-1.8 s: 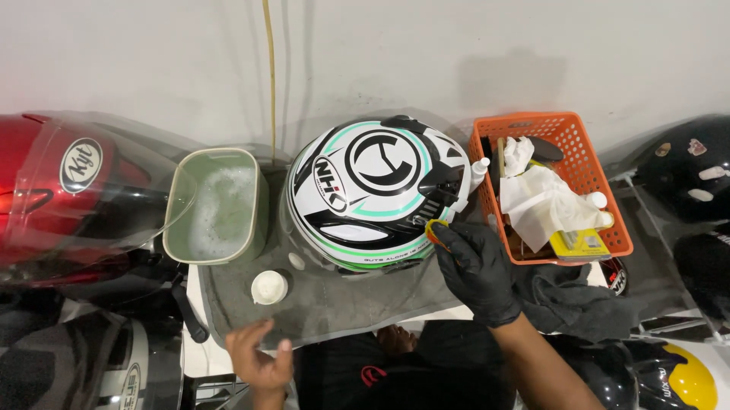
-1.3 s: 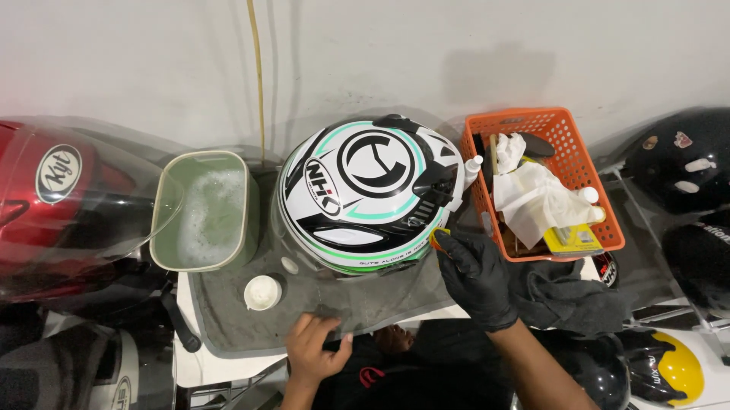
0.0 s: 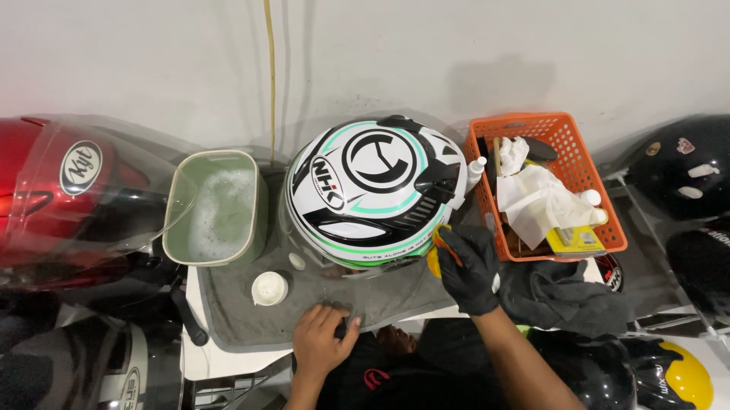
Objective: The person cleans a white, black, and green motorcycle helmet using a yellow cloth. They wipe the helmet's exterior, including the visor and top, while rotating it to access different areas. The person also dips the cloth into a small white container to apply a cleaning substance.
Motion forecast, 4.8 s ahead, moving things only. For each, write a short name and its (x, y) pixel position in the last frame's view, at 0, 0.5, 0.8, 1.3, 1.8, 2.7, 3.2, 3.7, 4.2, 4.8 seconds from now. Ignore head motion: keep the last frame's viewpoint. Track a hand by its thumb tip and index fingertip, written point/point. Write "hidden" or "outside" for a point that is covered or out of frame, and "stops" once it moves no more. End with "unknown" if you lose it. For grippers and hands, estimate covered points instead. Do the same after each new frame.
yellow and orange cloth: (440, 249) (428, 259) (412, 236) (377, 265) (423, 258) (394, 254) (400, 239) (428, 238) (439, 246) (426, 249)
left hand: (356, 317)/(347, 319) (356, 317)/(345, 322) (356, 319)/(346, 322) (357, 317)/(346, 323) (390, 296)/(373, 259) (397, 281)/(370, 231) (401, 291)/(373, 233) stops
right hand: (443, 245)/(444, 229) (429, 261)/(433, 244) (420, 243)/(418, 230) (385, 267)/(381, 261) (423, 252)/(426, 235) (421, 229)/(425, 219) (415, 236)/(418, 231) (426, 241)/(426, 223) (434, 248)/(437, 230) (427, 250)/(430, 230)

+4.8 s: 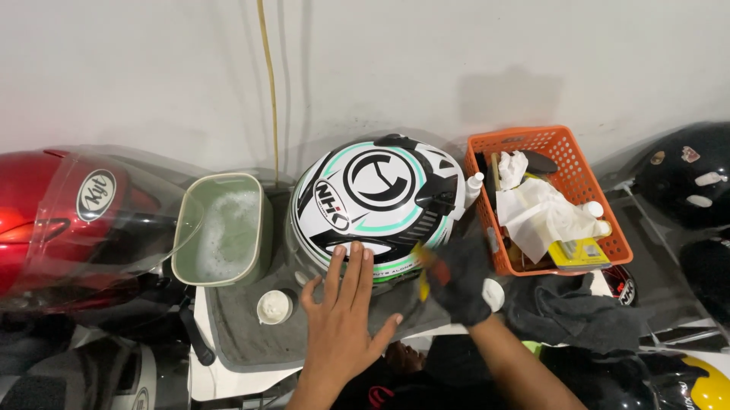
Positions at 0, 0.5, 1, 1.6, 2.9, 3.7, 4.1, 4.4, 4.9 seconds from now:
yellow and orange cloth: (427, 265) (429, 254) (398, 277) (396, 275) (419, 281) (421, 273) (417, 269) (419, 255) (402, 261)
right hand: (427, 267)/(430, 247) (436, 248)/(444, 233) (398, 282)/(395, 260) (391, 269)/(388, 256) (429, 275)/(430, 261) (431, 263)/(437, 248) (426, 260)/(422, 243) (420, 252)/(419, 236) (417, 256)/(411, 240)

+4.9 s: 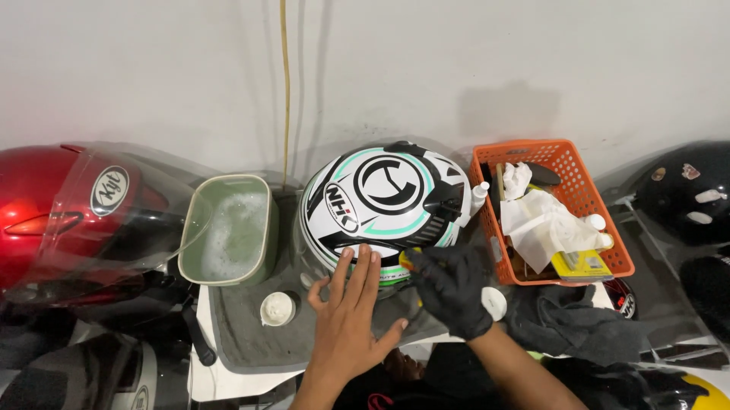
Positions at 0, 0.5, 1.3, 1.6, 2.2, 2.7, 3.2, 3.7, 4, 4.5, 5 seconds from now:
yellow and orange cloth: (409, 265) (411, 261) (408, 260) (405, 253) (414, 222) (407, 219) (394, 248) (420, 201) (418, 195) (403, 203) (384, 218)
right hand: (424, 260)/(420, 244) (414, 249)/(416, 231) (410, 245)/(411, 224) (402, 241)/(408, 224) (403, 220)/(394, 199) (392, 215)/(384, 199) (379, 250)/(370, 232) (411, 197)/(404, 177) (409, 198)/(402, 179) (402, 222)/(387, 192) (391, 233)/(385, 199)

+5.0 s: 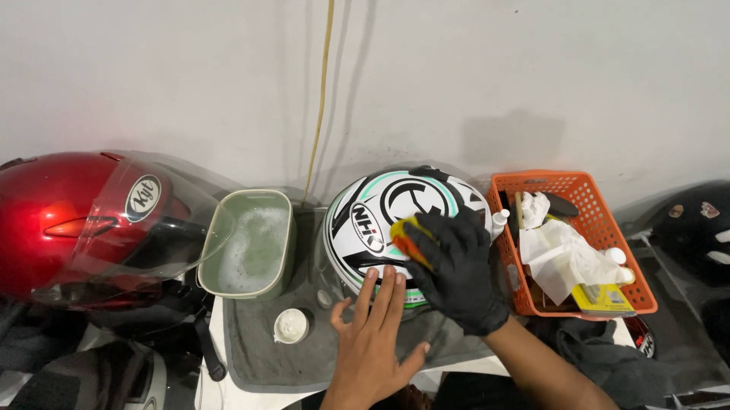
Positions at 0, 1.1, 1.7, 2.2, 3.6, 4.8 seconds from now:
yellow and orange cloth: (408, 239) (403, 242) (390, 212) (356, 238) hidden (428, 295)
right hand: (414, 254)/(411, 220) (416, 250)/(410, 223) (405, 219)/(385, 215) (363, 243)/(347, 233) (350, 255)/(359, 253) (430, 300)/(433, 286)

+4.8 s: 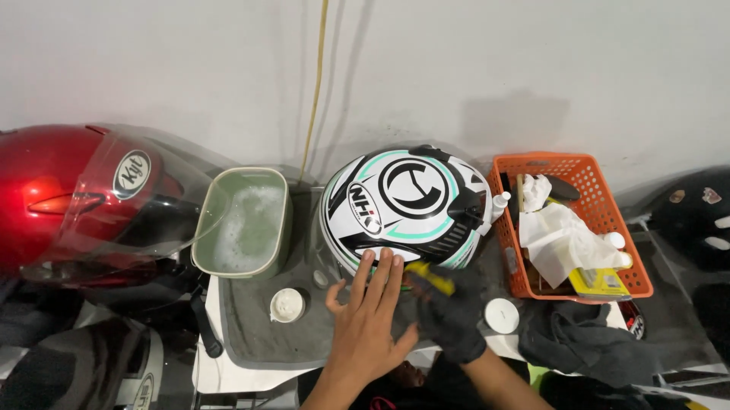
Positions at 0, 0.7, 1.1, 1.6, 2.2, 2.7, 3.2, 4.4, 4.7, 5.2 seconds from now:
yellow and orange cloth: (428, 278) (418, 283) (447, 267) (445, 267) (432, 272) (464, 260) (443, 272) (441, 263) (463, 268) (457, 205)
left hand: (417, 319)/(400, 259) (414, 321)/(399, 258) (421, 320)/(399, 258) (421, 320)/(401, 259) (429, 329)/(404, 258) (431, 329)/(404, 259) (427, 323)/(403, 258) (424, 307)/(404, 257) stops
right hand: (430, 283)/(433, 270) (414, 295)/(405, 274) (447, 278)/(441, 254) (451, 276)/(435, 251) (436, 277)/(421, 258) (461, 271)/(465, 246) (446, 276)/(444, 259) (448, 272)/(440, 247) (465, 273)/(473, 246) (459, 222)/(449, 186)

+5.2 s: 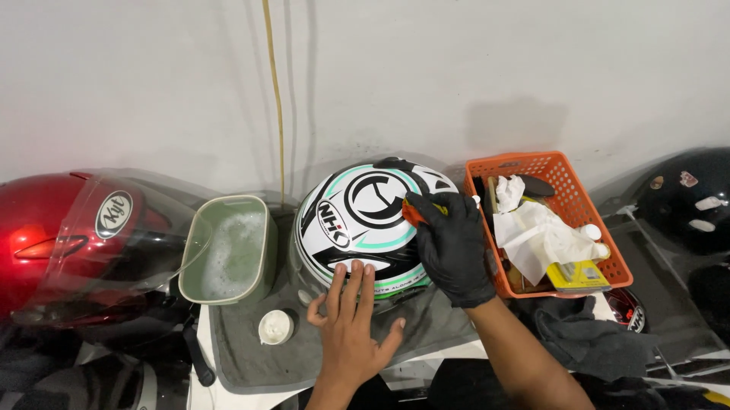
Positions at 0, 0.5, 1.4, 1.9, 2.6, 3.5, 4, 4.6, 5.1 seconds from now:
yellow and orange cloth: (417, 213) (405, 223) (375, 197) (334, 192) (363, 195) (450, 351) (466, 355) (479, 312) (391, 235)
left hand: (401, 316)/(371, 268) (401, 317)/(372, 267) (401, 319)/(371, 268) (400, 320)/(370, 268) (401, 322)/(370, 268) (350, 307)/(319, 258) (262, 209)/(169, 116) (263, 181)/(241, 131) (309, 141)/(341, 161)
right hand: (422, 229)/(407, 196) (405, 246)/(391, 212) (385, 212)/(359, 192) (339, 203)/(326, 190) (362, 212)/(351, 186) (455, 347)/(436, 320) (466, 337)/(463, 318) (482, 293)/(478, 279) (391, 247)/(379, 219)

